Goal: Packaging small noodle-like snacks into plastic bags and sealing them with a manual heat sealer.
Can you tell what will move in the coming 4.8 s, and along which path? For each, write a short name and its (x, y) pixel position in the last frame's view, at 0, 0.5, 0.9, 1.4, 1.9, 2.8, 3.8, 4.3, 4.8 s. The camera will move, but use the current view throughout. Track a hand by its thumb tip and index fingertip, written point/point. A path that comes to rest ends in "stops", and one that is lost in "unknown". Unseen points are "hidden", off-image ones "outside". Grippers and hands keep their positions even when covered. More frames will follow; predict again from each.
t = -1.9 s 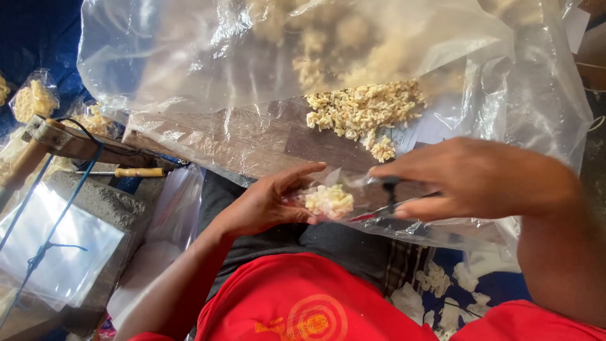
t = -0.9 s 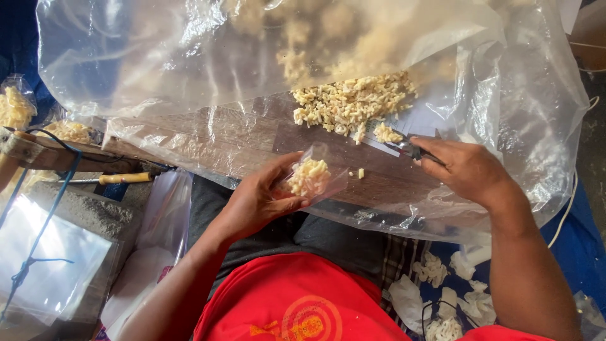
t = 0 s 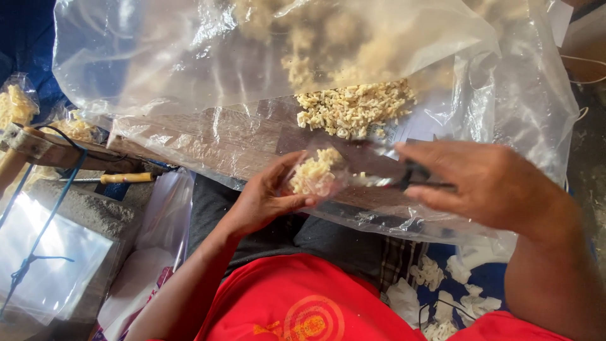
metal tongs with black grip: (400, 170) (359, 163) (375, 153) (332, 224) (365, 172) (346, 175) stops
small clear plastic snack bag: (317, 174) (274, 183) (278, 183) (292, 217) (226, 220) (71, 274) (33, 286) (48, 278) (43, 278)
small noodle snack clump: hidden (325, 151) (329, 142) (298, 216) hidden hidden hidden hidden hidden
left hand: (309, 204)/(308, 152) (279, 204)/(265, 159) (275, 208)/(269, 167) (279, 243)/(290, 197) (218, 230)/(220, 183) (20, 283)/(38, 259) outside outside outside
right hand: (416, 190)/(409, 151) (360, 176)/(354, 149) (387, 174)/(378, 136) (354, 240)/(326, 199) (362, 198)/(371, 161) (45, 234)/(54, 237) (21, 256)/(10, 257) outside/(10, 215) outside/(6, 212)

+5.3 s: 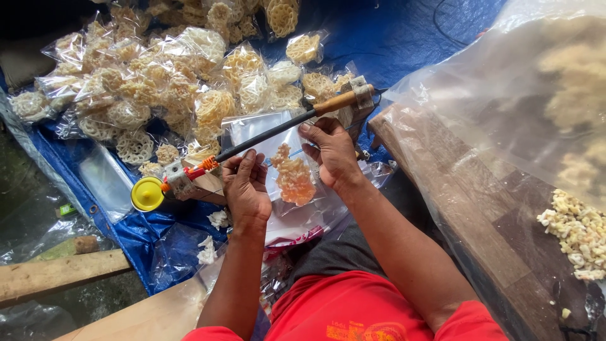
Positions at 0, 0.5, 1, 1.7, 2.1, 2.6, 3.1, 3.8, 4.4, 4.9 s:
metal tongs with black grip: (579, 316) (579, 316) (579, 316) (579, 316) outside outside outside outside outside outside
small clear plastic snack bag: (294, 178) (318, 182) (239, 76) hidden hidden hidden hidden hidden hidden hidden
small clear plastic snack bag: hidden hidden hidden hidden (358, 204) (452, 222) (550, 170) (546, 152) (503, 165) (453, 254)
large translucent plastic sack: (521, 150) (521, 150) (521, 150) (521, 150) (521, 150) outside outside outside stops
pile of pale noodle snack pieces: (578, 230) (578, 230) (578, 230) (578, 230) (578, 230) (578, 230) (578, 230) (591, 245) outside outside
left hand: (248, 153)/(238, 161) (273, 171)/(256, 166) (250, 141)/(281, 104) (349, 214)/(349, 212) (355, 207)/(347, 208) (435, 215)/(440, 215) (554, 177)/(552, 172) (565, 148)/(566, 144) (520, 149)/(524, 148) (455, 230)/(458, 236)
right hand: (301, 124)/(318, 126) (342, 130)/(354, 132) (496, 231)/(502, 209) outside/(601, 332) outside outside outside outside outside outside

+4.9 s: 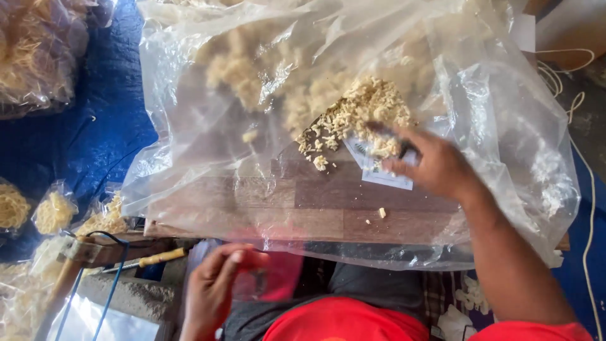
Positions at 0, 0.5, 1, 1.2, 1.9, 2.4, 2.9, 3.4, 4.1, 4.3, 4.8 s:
metal tongs with black grip: (396, 147) (347, 233) (333, 230) (354, 210) (299, 226) (305, 112) (258, 92) (315, 114) (418, 154) (445, 179) (413, 174)
small clear plastic snack bag: (260, 268) (310, 266) (312, 276) (310, 264) (277, 277) (249, 304) (233, 305) (275, 292) (270, 275) (281, 270) (275, 259)
large translucent plastic sack: (355, 109) (355, 109) (355, 109) (355, 109) (355, 109) (355, 109) (332, 114) (343, 153) stops
pile of pale noodle snack pieces: (360, 116) (360, 116) (360, 116) (360, 116) (360, 116) (360, 116) (360, 116) (357, 122) (370, 142) (364, 138) (364, 138)
left hand: (240, 254)/(253, 250) (289, 275)/(294, 278) (308, 279)/(304, 282) (286, 293)/(287, 265) (198, 293)/(266, 241) (223, 289)/(229, 277) (216, 300)/(226, 284) (252, 284)/(264, 274) (255, 284)/(256, 277) (263, 278)/(265, 270) (261, 267)/(259, 262)
right hand: (388, 160)/(389, 121) (350, 260)/(337, 214) (333, 265)/(320, 217) (348, 243)/(340, 208) (297, 255)/(291, 215) (312, 133)/(314, 106) (258, 103)/(272, 82) (313, 163)/(301, 132) (409, 168)/(414, 122) (439, 186)/(445, 148) (422, 173)/(416, 151)

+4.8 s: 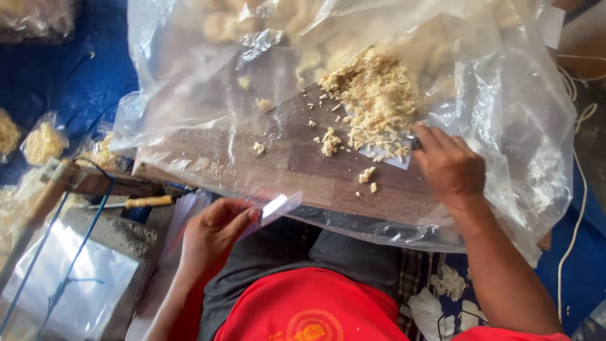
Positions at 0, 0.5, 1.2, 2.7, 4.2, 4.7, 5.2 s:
metal tongs with black grip: (415, 142) (412, 172) (383, 193) (339, 226) (375, 94) (357, 203) (351, 207)
small clear plastic snack bag: (270, 210) (303, 173) (313, 205) (284, 232) (247, 210) (299, 201) (293, 213)
round noodle snack clump: hidden (359, 158) (333, 194) (282, 228) (231, 195) (288, 197) (292, 210)
left hand: (255, 216)/(254, 212) (295, 185)/(287, 177) (320, 218)/(320, 205) (291, 225)/(285, 184) (220, 200)/(242, 177) (313, 228)/(308, 184) (299, 231)/(303, 206)
right hand: (422, 147)/(420, 122) (431, 196)/(411, 162) (405, 205)/(380, 187) (355, 242)/(333, 212) (380, 105)/(390, 86) (367, 221)/(343, 187) (362, 229)/(341, 193)

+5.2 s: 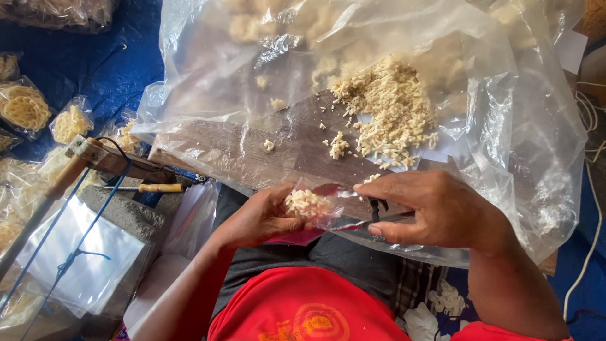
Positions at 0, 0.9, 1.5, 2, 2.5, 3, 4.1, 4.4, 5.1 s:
metal tongs with black grip: (367, 208) (337, 248) (403, 228) (394, 121) (386, 98) (446, 133) (422, 195) (418, 162) (413, 120)
small clear plastic snack bag: (308, 208) (310, 245) (297, 210) (284, 180) (291, 171) (306, 162) (291, 182) (281, 181) (259, 182)
round noodle snack clump: (307, 205) (301, 261) (280, 217) (275, 197) (281, 185) (294, 174) hidden hidden hidden
round noodle snack clump: hidden hidden hidden hidden (358, 79) (409, 107) (290, 173) (281, 173) (255, 172)
left hand: (312, 226)/(317, 202) (294, 253)/(308, 236) (268, 231)/(283, 203) (274, 215)/(270, 178) (286, 207)/(269, 163) (290, 193)/(288, 155) (292, 214)/(291, 175) (291, 216)/(280, 183) (269, 218)/(261, 182)
right hand: (376, 231)/(359, 193) (345, 259)/(324, 234) (419, 249)/(395, 212) (400, 128)/(408, 100) (392, 109)/(395, 93) (462, 154)/(448, 125) (465, 206)/(456, 203) (402, 298)/(400, 236) (411, 134)/(421, 121)

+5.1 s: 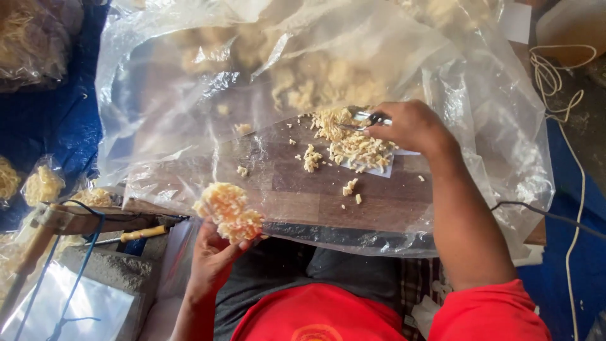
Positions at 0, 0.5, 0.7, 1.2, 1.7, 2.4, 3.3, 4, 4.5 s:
metal tongs with black grip: (369, 119) (387, 131) (372, 134) (364, 173) (354, 173) (320, 178) (371, 176) stops
small clear plastic snack bag: (228, 211) (262, 188) (281, 187) (297, 218) (286, 227) (283, 225) (270, 228) (257, 259) (226, 293)
round noodle snack clump: (222, 202) (266, 178) (283, 184) (299, 213) (296, 214) hidden hidden hidden hidden
round noodle snack clump: (331, 122) (343, 126) (312, 131) (321, 182) (317, 189) (299, 210) (276, 218) (262, 234) (229, 260)
left hand: (244, 245)/(230, 210) (265, 224)/(255, 188) (274, 228)/(264, 192) (279, 253)/(287, 213) (282, 224)/(274, 233) (275, 236)/(282, 212) (285, 241)/(272, 200) (269, 244)/(265, 216) (232, 265)/(231, 225)
right hand: (370, 134)/(379, 118) (405, 148)/(399, 119) (389, 161)/(382, 115) (388, 191)/(375, 154) (372, 186)/(363, 156) (337, 188)/(327, 160) (291, 223)/(281, 208) (281, 259)/(270, 229) (247, 252)/(248, 250)

